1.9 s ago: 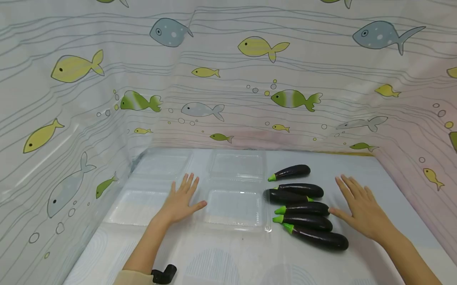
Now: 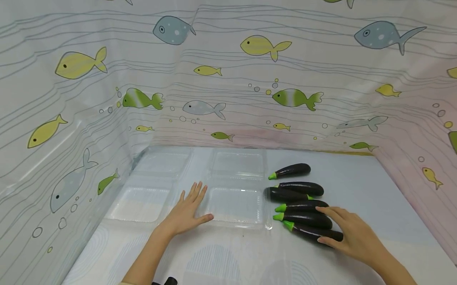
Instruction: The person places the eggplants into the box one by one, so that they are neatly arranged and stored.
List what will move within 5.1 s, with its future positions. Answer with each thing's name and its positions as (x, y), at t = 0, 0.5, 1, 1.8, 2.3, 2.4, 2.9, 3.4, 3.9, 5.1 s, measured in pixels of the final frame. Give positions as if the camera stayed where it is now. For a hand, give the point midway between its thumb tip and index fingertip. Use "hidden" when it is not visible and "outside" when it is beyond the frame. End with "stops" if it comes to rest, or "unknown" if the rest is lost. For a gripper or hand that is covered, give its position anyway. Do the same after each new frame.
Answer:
dark purple eggplant with green stem: (314, 234) (314, 234) (313, 234) (322, 221) (313, 207) (310, 205) (291, 197) (273, 194) (258, 193) (231, 212)
right hand: (315, 225) (318, 234) (320, 240) (329, 228) (319, 212) (316, 210) (298, 201) (280, 199) (264, 197) (234, 216)

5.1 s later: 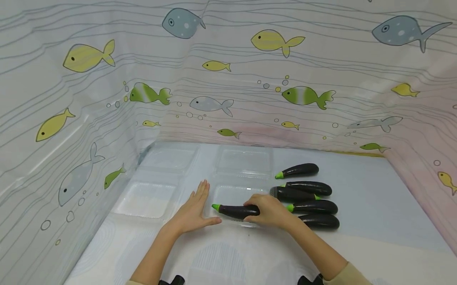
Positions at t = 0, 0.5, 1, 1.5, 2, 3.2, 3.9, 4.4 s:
dark purple eggplant with green stem: (237, 211) (238, 214) (240, 197) stops
dark purple eggplant with green stem: (311, 221) (311, 221) (311, 221) (311, 221) (311, 221) (311, 221) (311, 221) (321, 217)
right hand: (240, 216) (242, 212) (257, 206) (268, 205) (284, 204) (311, 206) (321, 212) (319, 219)

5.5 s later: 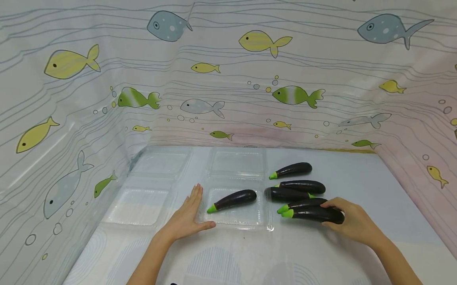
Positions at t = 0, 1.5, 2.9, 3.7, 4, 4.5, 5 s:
dark purple eggplant with green stem: (314, 213) (293, 185) (255, 182) (237, 199) (235, 204) (233, 211) (234, 215)
right hand: (320, 217) (299, 190) (263, 186) (244, 202) (242, 207) (238, 214) (238, 216)

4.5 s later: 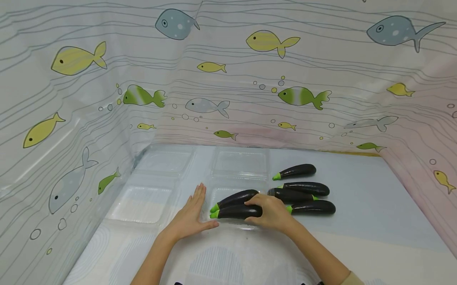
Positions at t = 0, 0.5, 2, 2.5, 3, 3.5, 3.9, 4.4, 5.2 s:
right hand: (242, 214) (242, 217) (278, 202) (294, 198) (303, 199) (308, 199) (309, 199) (313, 199) (315, 209)

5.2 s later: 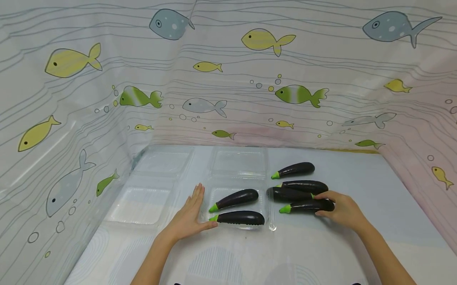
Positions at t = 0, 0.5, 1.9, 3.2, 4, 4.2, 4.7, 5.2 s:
dark purple eggplant with green stem: (308, 207) (312, 203) (288, 183) (247, 191) (238, 204) stops
right hand: (313, 207) (317, 206) (294, 188) (253, 195) (244, 205) (242, 205) (240, 203) (248, 195)

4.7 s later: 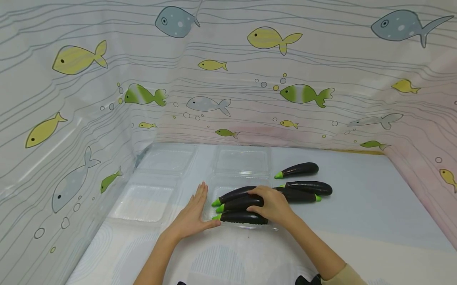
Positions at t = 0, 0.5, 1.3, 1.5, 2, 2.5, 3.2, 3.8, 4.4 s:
right hand: (244, 203) (252, 194) (263, 174) (263, 172) (264, 169) (267, 168) (266, 167) (269, 169) (270, 169)

